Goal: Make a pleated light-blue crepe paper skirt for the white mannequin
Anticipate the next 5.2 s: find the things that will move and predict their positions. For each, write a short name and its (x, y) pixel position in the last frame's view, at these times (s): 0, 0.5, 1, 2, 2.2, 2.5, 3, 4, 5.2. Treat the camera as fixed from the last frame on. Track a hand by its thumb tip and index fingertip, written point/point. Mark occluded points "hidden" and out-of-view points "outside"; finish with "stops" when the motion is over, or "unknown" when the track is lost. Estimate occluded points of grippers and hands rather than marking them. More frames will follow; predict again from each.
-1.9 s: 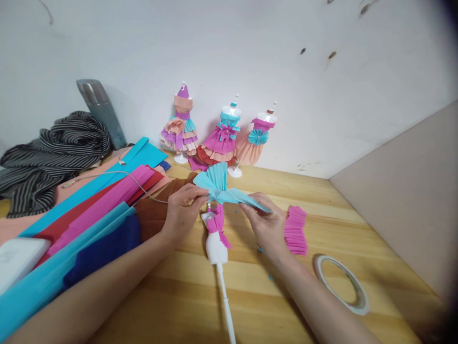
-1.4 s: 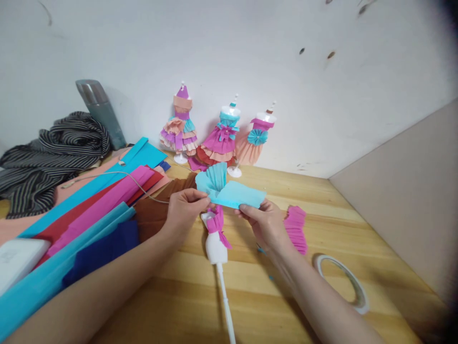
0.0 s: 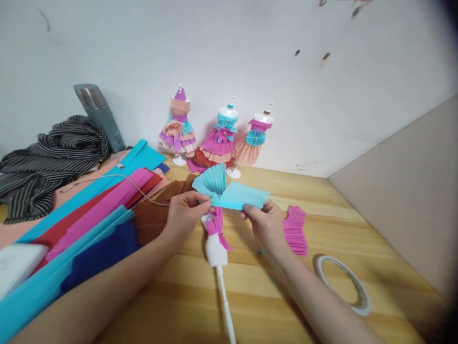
light-blue pleated crepe paper strip: (225, 194) (225, 202) (204, 237) (246, 286) (213, 284) (202, 272) (199, 264) (212, 270) (217, 268)
left hand: (214, 203)/(210, 203) (213, 205)/(208, 203) (191, 204)/(191, 208) (200, 272)/(205, 265) (221, 199)/(221, 218) (228, 217)/(220, 223) (228, 217)/(225, 213) (218, 202)/(218, 194) (224, 211)/(218, 191)
right hand: (243, 207)/(248, 211) (260, 211)/(250, 217) (226, 176)/(226, 172) (291, 224)/(280, 232) (252, 231)/(250, 233) (257, 197)/(237, 187) (248, 204)/(243, 194) (248, 202)/(251, 207) (249, 202)/(251, 206)

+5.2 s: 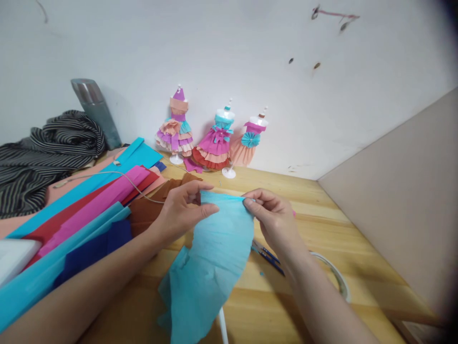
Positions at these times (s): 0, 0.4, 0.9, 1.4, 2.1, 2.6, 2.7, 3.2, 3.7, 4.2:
light-blue pleated crepe paper strip: (211, 261) (211, 264) (202, 264) (209, 263) (205, 266) (210, 268) (210, 267) (211, 261) (212, 263) (211, 259)
left hand: (219, 207)/(214, 189) (214, 205)/(216, 200) (208, 197)/(208, 195) (210, 203)/(215, 191) (208, 198)/(214, 196) (204, 199)/(204, 206) (203, 197)/(203, 204) (207, 193)/(209, 191) (211, 197)/(210, 195) (202, 198)/(202, 200)
right hand: (243, 200)/(244, 203) (241, 202)/(243, 205) (239, 206)/(234, 205) (241, 202)/(239, 205) (238, 202)/(237, 203) (239, 199)/(242, 204) (241, 199)/(241, 203) (244, 197)/(244, 198) (244, 198)/(245, 198) (242, 199)/(242, 203)

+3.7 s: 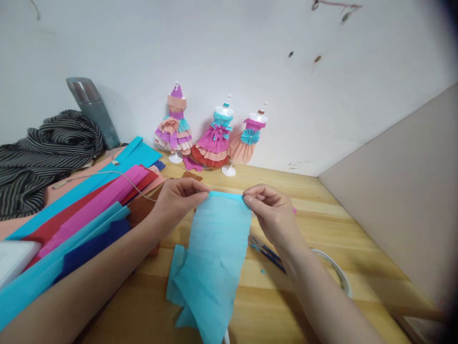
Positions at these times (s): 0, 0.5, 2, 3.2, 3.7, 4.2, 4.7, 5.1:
light-blue pleated crepe paper strip: (213, 262) (211, 258) (206, 244) (206, 241) stops
left hand: (210, 195)/(210, 193) (201, 196)/(202, 199) (210, 192)/(205, 189) (208, 194)/(207, 193) (206, 193)/(209, 189) (208, 197)/(208, 189) (213, 199)/(209, 200) (214, 200)/(209, 199)
right hand: (244, 196)/(245, 196) (242, 197)/(242, 201) (245, 197)/(249, 201) (250, 195)/(248, 195) (251, 198)/(248, 190) (255, 197)/(247, 188) (253, 196)/(252, 197) (257, 201)/(259, 205)

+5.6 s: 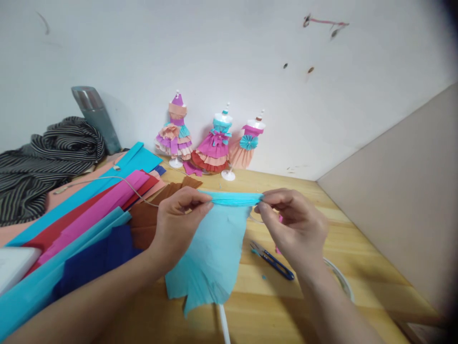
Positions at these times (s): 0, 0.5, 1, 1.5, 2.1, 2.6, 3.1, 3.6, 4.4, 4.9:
light-blue pleated crepe paper strip: (213, 245) (212, 244) (209, 246) (212, 239) (215, 232) (214, 235) (213, 236) (213, 235) (218, 234) (217, 234)
left hand: (211, 205)/(212, 201) (210, 203)/(215, 195) (205, 200)/(209, 201) (211, 203)/(209, 204) (217, 213)/(216, 195) (223, 218)/(217, 209) (221, 218)/(225, 205) (218, 212)/(224, 209) (219, 212)/(226, 212) (216, 210)/(221, 210)
right hand: (261, 205)/(260, 208) (261, 204)/(254, 201) (257, 203)/(255, 205) (259, 201)/(259, 207) (261, 207)/(263, 213) (261, 212)/(261, 216) (261, 213)/(261, 217) (262, 210)/(263, 212) (264, 253)/(242, 203) (235, 232)/(242, 210)

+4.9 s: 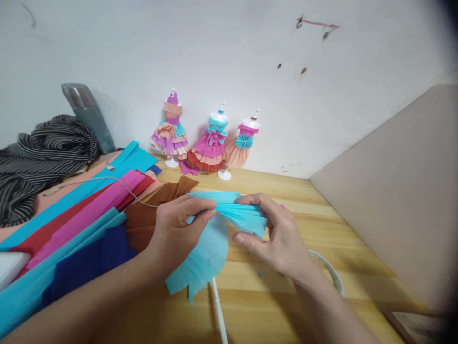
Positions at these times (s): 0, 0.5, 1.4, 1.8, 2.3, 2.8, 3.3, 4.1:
light-blue pleated crepe paper strip: (213, 233) (212, 235) (210, 240) (210, 240) (209, 243) (214, 247) (232, 248) (222, 252)
left hand: (212, 210)/(217, 209) (212, 212)/(218, 210) (218, 224)/(227, 211) (218, 225)/(225, 212) (220, 229)/(225, 209) (228, 227)/(223, 224) (239, 266)/(233, 232) (224, 267)/(218, 256)
right hand: (231, 230)/(238, 209) (238, 216)/(241, 214) (250, 218)/(247, 221) (249, 222)/(241, 225) (250, 223)/(241, 224) (256, 220)/(253, 223) (260, 238)/(259, 243) (249, 257)/(249, 264)

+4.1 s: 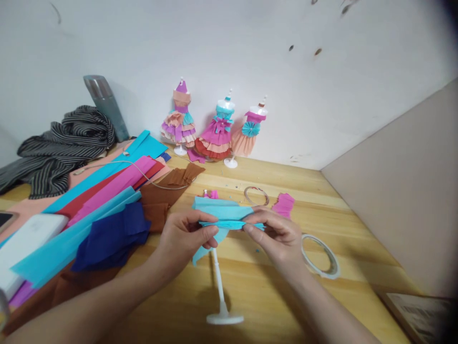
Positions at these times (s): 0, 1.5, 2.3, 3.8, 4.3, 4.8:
light-blue pleated crepe paper strip: (222, 220) (212, 222) stops
left hand: (223, 230)/(218, 223) (210, 229)/(197, 230) (202, 228)/(205, 223) (202, 228)/(204, 225) (201, 226)/(202, 225) (200, 226)/(198, 229)
right hand: (246, 225)/(244, 229) (230, 226)/(244, 233) (232, 226)/(227, 216) (228, 227)/(230, 229) (231, 226)/(227, 223) (229, 223)/(232, 230)

